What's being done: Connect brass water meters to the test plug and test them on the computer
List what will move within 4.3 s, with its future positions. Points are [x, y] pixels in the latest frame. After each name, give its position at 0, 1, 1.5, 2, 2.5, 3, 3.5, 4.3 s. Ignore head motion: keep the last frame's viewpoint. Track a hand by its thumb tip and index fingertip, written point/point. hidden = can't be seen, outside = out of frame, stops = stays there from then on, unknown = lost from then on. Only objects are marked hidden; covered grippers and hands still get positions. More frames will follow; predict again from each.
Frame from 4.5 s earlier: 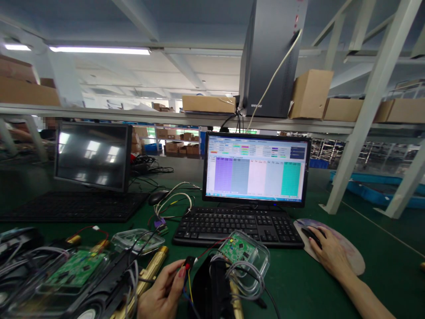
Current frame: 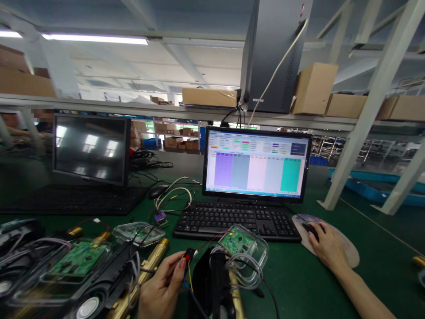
black and red test plug: [189, 254] hidden hidden hidden [185, 256] [184, 260] [181, 262] [178, 261]

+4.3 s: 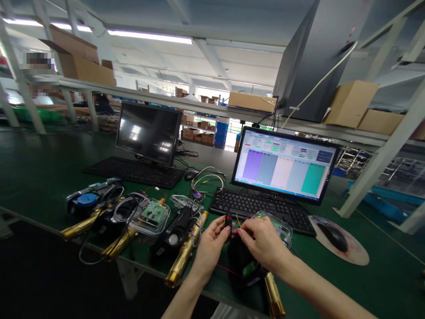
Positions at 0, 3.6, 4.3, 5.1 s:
black and red test plug: [228, 222] [232, 183] [239, 192] [242, 193]
brass water meter with blue cap: hidden outside [292, 263] [275, 254]
left hand: [231, 226]/[229, 218] [233, 187]/[231, 187] [243, 194]/[239, 194] [246, 196]/[243, 196]
right hand: [240, 230]/[244, 241] outside [296, 253]/[306, 262] outside

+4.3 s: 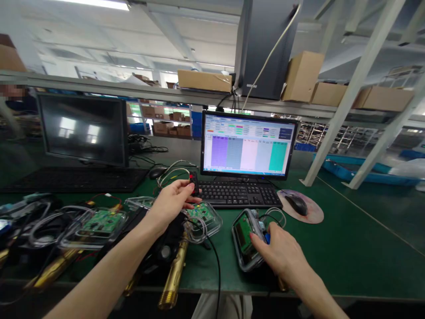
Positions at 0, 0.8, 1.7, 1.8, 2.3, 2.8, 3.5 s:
brass water meter with blue cap: [254, 240] [239, 238] stops
right hand: [255, 232]/[266, 237] [236, 305]/[242, 313] [252, 150]/[250, 155] [221, 171]/[222, 177] [209, 189]/[213, 197] [207, 194]/[210, 201] [210, 195]/[215, 200]

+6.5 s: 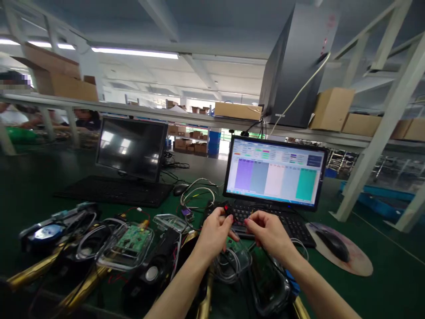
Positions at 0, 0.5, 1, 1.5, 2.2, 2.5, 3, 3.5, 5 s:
right hand: [245, 220]/[248, 227] [244, 220]/[249, 228] [243, 220]/[248, 228] [243, 222]/[248, 229] [243, 214]/[244, 218] [246, 213]/[242, 220] [244, 215]/[246, 221] [245, 222]/[249, 226] [242, 215]/[240, 221]

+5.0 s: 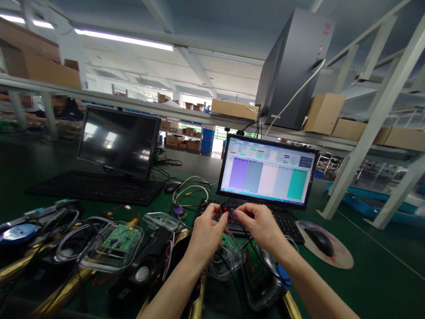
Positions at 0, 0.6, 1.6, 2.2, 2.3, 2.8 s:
left hand: [229, 213]/[225, 214] [230, 213]/[231, 210] [232, 215]/[235, 212] [234, 215]/[231, 210] [235, 215]/[231, 210] [238, 211]/[228, 209]
right hand: [237, 214]/[235, 220] [236, 215]/[235, 219] [235, 216]/[234, 221] [284, 214]/[283, 218] [297, 219]/[296, 222] [327, 229]/[325, 228]

